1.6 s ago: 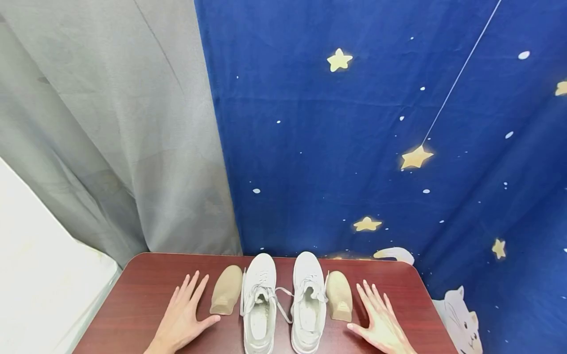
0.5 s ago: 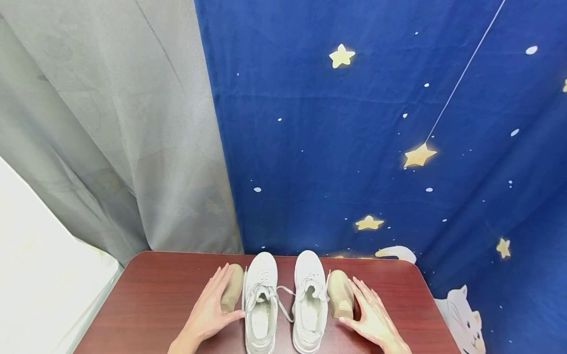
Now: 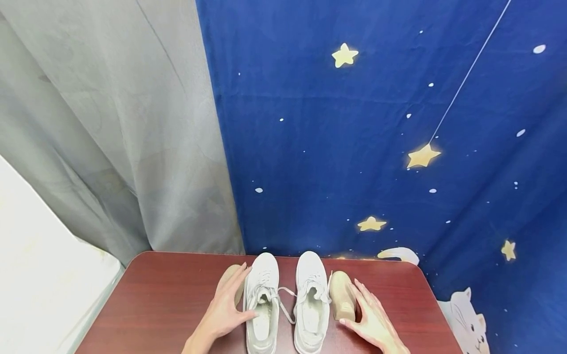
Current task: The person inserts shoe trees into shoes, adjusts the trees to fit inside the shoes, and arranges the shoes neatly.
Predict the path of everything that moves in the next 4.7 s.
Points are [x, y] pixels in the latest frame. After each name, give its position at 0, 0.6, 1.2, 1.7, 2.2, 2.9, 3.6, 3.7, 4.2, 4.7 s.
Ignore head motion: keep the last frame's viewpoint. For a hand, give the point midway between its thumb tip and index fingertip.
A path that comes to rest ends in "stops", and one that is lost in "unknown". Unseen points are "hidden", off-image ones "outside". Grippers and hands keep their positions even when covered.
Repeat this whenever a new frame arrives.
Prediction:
left hand: [249, 292] [260, 293] [269, 294] [275, 294] [280, 294] [288, 294] [296, 296] stops

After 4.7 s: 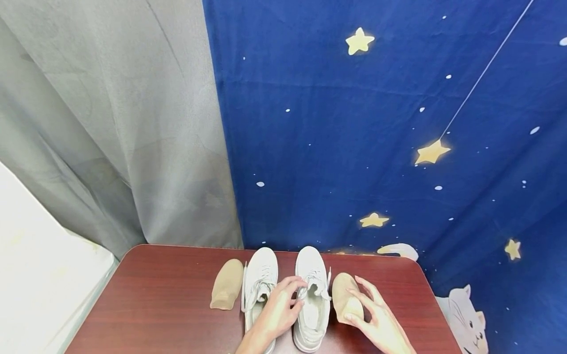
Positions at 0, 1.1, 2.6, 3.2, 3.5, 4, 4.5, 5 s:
beige foam shoe tree: [347, 298] [346, 302] [337, 317] [330, 325] [327, 327] [324, 329] [321, 328] [320, 324]
right hand: [343, 305] [342, 310] [338, 324] [332, 332] [328, 335] [325, 334] [320, 333] [317, 326]

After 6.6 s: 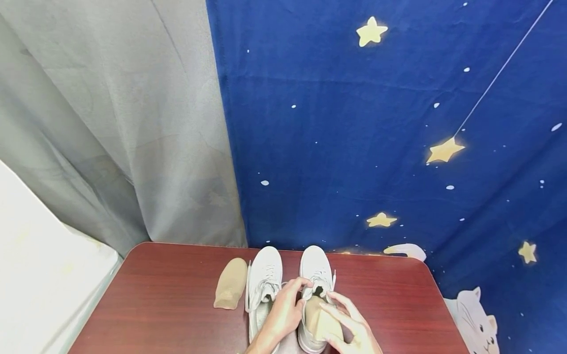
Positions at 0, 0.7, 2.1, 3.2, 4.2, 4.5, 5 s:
beige foam shoe tree: [322, 319] [321, 315] [319, 309] [318, 305] stops
right hand: [320, 323] [316, 317] [317, 309] stops

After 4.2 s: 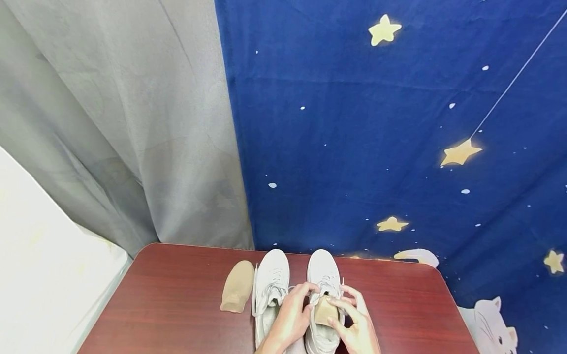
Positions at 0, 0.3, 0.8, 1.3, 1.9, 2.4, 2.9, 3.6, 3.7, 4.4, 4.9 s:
left hand: [310, 299] [311, 299] [311, 299] [312, 298] [312, 298] [314, 300] [318, 299] [317, 297] [316, 298] [301, 295] [288, 285]
right hand: [326, 311] [325, 311] [323, 311] [322, 308] [322, 306] [323, 306] [322, 307] [323, 300] [324, 298] [322, 294] [312, 291]

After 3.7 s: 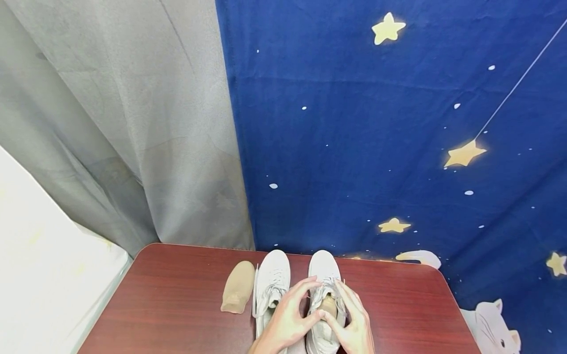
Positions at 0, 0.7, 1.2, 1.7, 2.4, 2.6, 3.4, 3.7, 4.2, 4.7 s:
left hand: [317, 300] [302, 296] [288, 287] [275, 282] [254, 277] [250, 276] [237, 277] [236, 279] [235, 283] [237, 290]
right hand: [325, 300] [323, 296] [313, 293] [308, 289] [296, 288] [294, 287] [283, 288] [279, 288] [278, 290] [276, 297]

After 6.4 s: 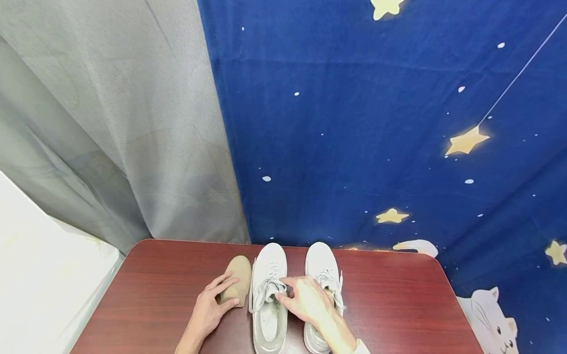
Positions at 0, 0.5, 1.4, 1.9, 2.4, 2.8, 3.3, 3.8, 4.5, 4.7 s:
beige foam shoe tree: [236, 281] [235, 279] [235, 282] [234, 284] [235, 288] [238, 292] [236, 294] [235, 299] [246, 306] [247, 309]
left hand: [232, 292] [230, 287] [230, 292] [231, 294] [231, 297] [233, 299] [230, 299] [230, 304] [237, 311] [238, 314]

